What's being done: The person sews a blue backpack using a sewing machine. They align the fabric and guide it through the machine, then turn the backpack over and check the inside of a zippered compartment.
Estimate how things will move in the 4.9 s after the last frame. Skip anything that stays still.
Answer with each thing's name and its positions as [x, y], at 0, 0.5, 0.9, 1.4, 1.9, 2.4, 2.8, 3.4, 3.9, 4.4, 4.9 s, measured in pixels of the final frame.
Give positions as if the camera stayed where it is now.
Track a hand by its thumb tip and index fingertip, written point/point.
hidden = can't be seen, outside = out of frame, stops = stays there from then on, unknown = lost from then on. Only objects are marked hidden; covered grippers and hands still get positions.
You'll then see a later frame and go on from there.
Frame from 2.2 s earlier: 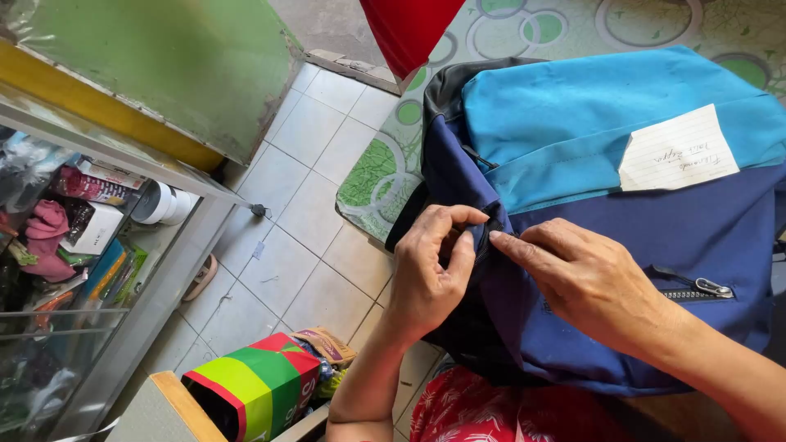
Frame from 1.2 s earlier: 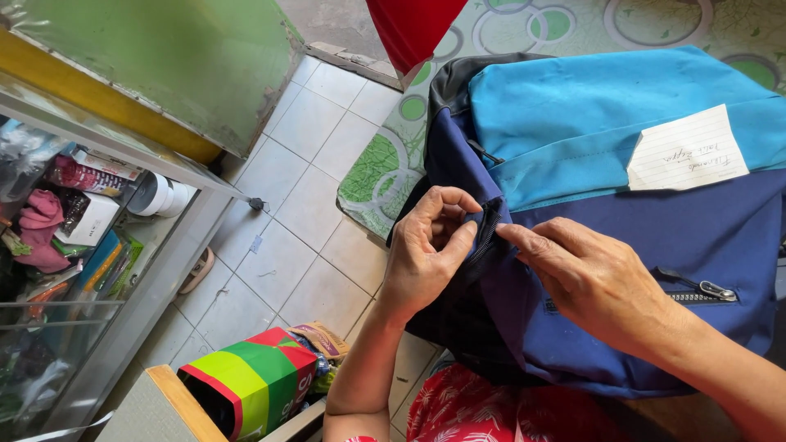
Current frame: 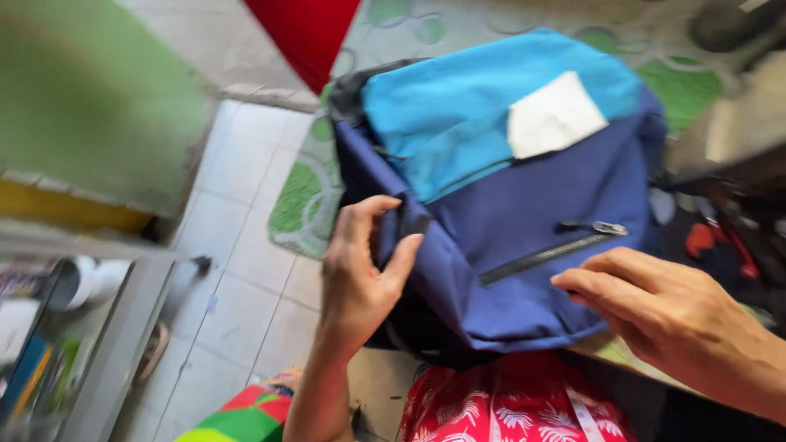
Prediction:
blue and turquoise backpack: [491, 196] [513, 200] [514, 206] [535, 199] [539, 195] [536, 193] [528, 193] [518, 188] [519, 181] [510, 177] [494, 180]
left hand: [413, 235]/[395, 205] [527, 261]/[520, 249] [605, 315]/[618, 304] [597, 295]/[612, 284] [570, 244]/[620, 245] [623, 258]/[605, 227] [648, 262]/[633, 265] [631, 264]/[634, 261] [627, 261]/[643, 261] [597, 240]/[632, 253] [601, 259]/[629, 249]
right hand: [598, 299]/[561, 283] [749, 294]/[747, 279] [767, 252]/[762, 237] [785, 254]/[781, 243] [775, 247]/outside [741, 276]/[754, 262] [584, 314]/[583, 306] [621, 327]/[606, 309] [629, 332]/[616, 313] outside outside/[774, 255]

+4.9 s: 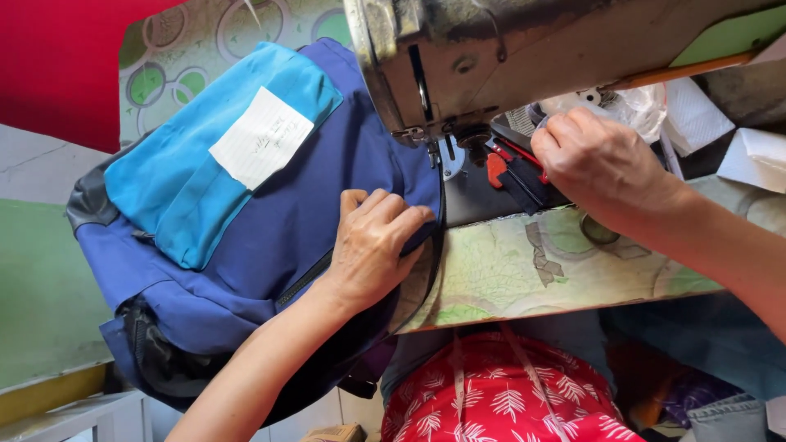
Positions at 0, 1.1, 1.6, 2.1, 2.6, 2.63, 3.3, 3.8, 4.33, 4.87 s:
blue and turquoise backpack: [260, 223] [260, 229] [265, 224] [263, 226] [260, 218] [259, 216] [259, 203] [261, 214] stops
left hand: [419, 236]/[425, 219] [412, 207]/[399, 204] [414, 207]/[402, 207] [405, 202]/[397, 196] [420, 235]/[429, 207] [419, 230]/[426, 203] [423, 221]/[427, 212] [409, 224]/[427, 222] [433, 215]/[407, 187] [417, 202]/[416, 193]
right hand: [583, 138]/[561, 153] [616, 143]/[590, 149] [630, 95]/[608, 86] [451, 207]/[442, 201] [467, 211]/[446, 202] [467, 210]/[446, 202] [471, 186]/[443, 191] [462, 180]/[433, 178] [424, 194]/[425, 198] [428, 186]/[427, 189]

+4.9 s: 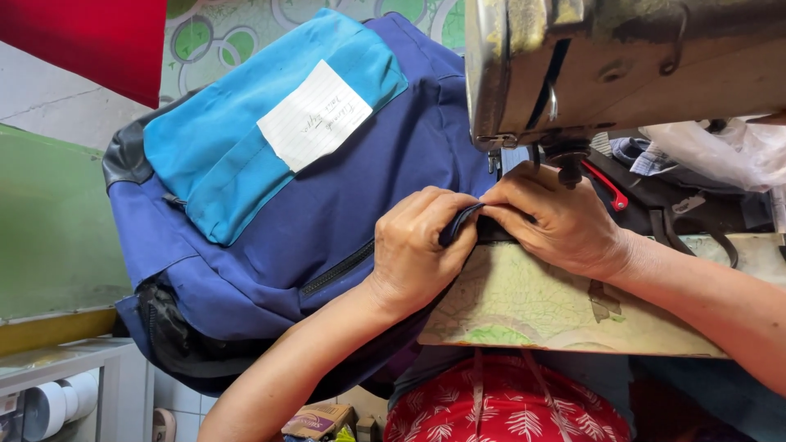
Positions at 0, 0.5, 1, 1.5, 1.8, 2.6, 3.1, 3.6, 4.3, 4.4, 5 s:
blue and turquoise backpack: [302, 203] [301, 199] [299, 195] [297, 192] [299, 191] [294, 190] [294, 193] [292, 195] [292, 190] [295, 188] [301, 190]
left hand: [473, 214]/[475, 205] [472, 207]/[469, 201] [492, 215]/[488, 222] [498, 222]/[495, 216] [499, 218]/[491, 223] [473, 253]/[482, 240] [473, 240]/[479, 239] [471, 233]/[478, 232] [466, 220]/[485, 209] [466, 218]/[486, 208] [468, 210]/[484, 204]
right hand: [486, 199]/[486, 202] [512, 209]/[497, 201] [509, 239]/[492, 228] [509, 249]/[507, 236] [508, 267]/[495, 249] [556, 201]/[505, 188] [535, 208]/[499, 193] [544, 208]/[500, 188] [538, 199]/[499, 178] [541, 204]/[507, 181] [501, 261]/[487, 241]

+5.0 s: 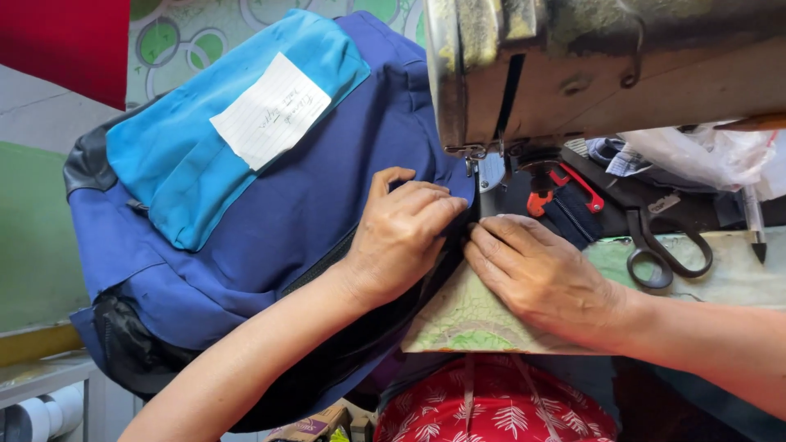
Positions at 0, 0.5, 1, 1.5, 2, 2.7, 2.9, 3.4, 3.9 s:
left hand: [446, 216]/[462, 209] [464, 216]/[457, 233] [458, 229]/[465, 228] [463, 237]/[456, 233] [460, 206]/[450, 204] [449, 201]/[450, 213] [459, 209]/[456, 223] [475, 217]/[472, 219] [471, 217]/[468, 219]
right hand: [480, 266]/[466, 246] [483, 267]/[474, 252] [484, 258]/[484, 251] [487, 199]/[471, 198] [471, 198]/[472, 203] [475, 236]/[467, 230] [482, 243]/[478, 237] [496, 240]/[500, 239] [491, 246]/[484, 239]

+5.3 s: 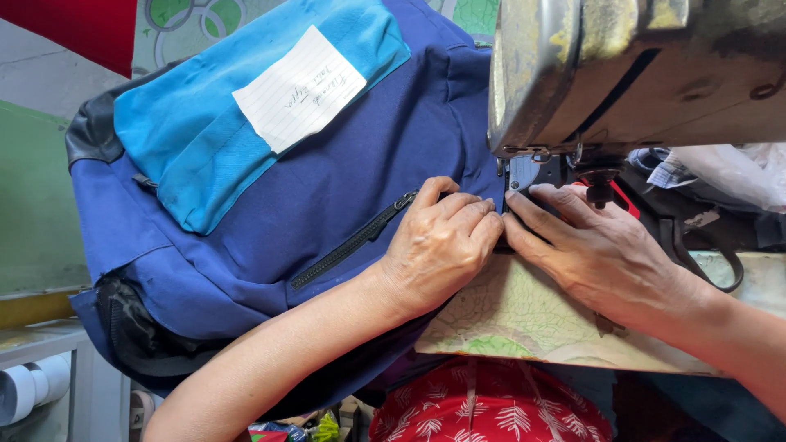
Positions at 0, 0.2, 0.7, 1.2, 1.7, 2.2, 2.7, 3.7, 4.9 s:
blue and turquoise backpack: [289, 187] [289, 187] [289, 186] [289, 185] [287, 184] [289, 180] [302, 201] [291, 248] [272, 310]
left hand: [498, 209]/[487, 234] [498, 208]/[486, 235] [497, 219]/[494, 226] [497, 217]/[498, 222] [500, 207]/[497, 214] [498, 197]/[499, 202] [397, 287]/[395, 239] [71, 363]/[116, 345] [22, 403]/[29, 403]
right hand: [544, 236]/[508, 215] [544, 236]/[508, 215] [536, 234]/[508, 209] [536, 235]/[510, 206] [553, 220]/[511, 197] [561, 214]/[507, 185] [549, 215]/[511, 182] [425, 328]/[402, 312] [394, 386]/[382, 376]

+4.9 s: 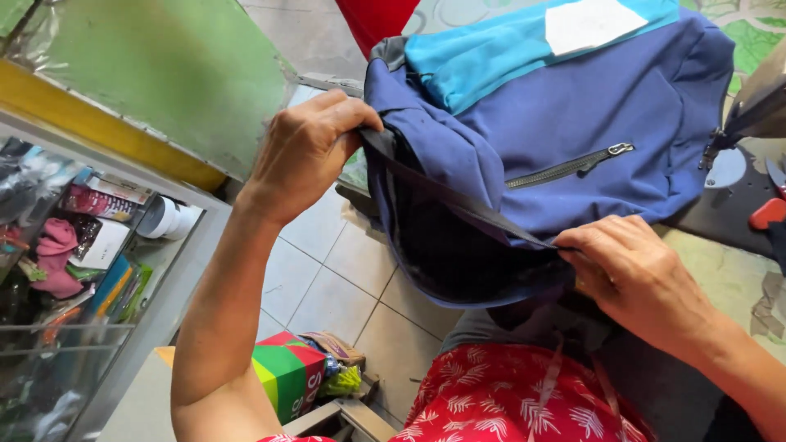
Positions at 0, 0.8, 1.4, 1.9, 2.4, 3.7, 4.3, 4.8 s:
blue and turquoise backpack: [540, 138] [562, 134] [554, 144] [533, 145] [523, 149] [529, 170] stops
left hand: [357, 131]/[376, 126] [409, 8]/outside [358, 72]/[389, 55] [347, 154]/[376, 151] [357, 177]/[385, 168] [395, 186]/[395, 180] [400, 139]/[385, 130] [389, 162]/[382, 150]
right hand: [565, 256]/[561, 244] [527, 274]/[582, 226] [576, 249]/[606, 229] [614, 169]/[613, 150] [615, 166]/[611, 156] [655, 166]/[635, 126] [658, 234]/[661, 220] [659, 200]/[661, 194]

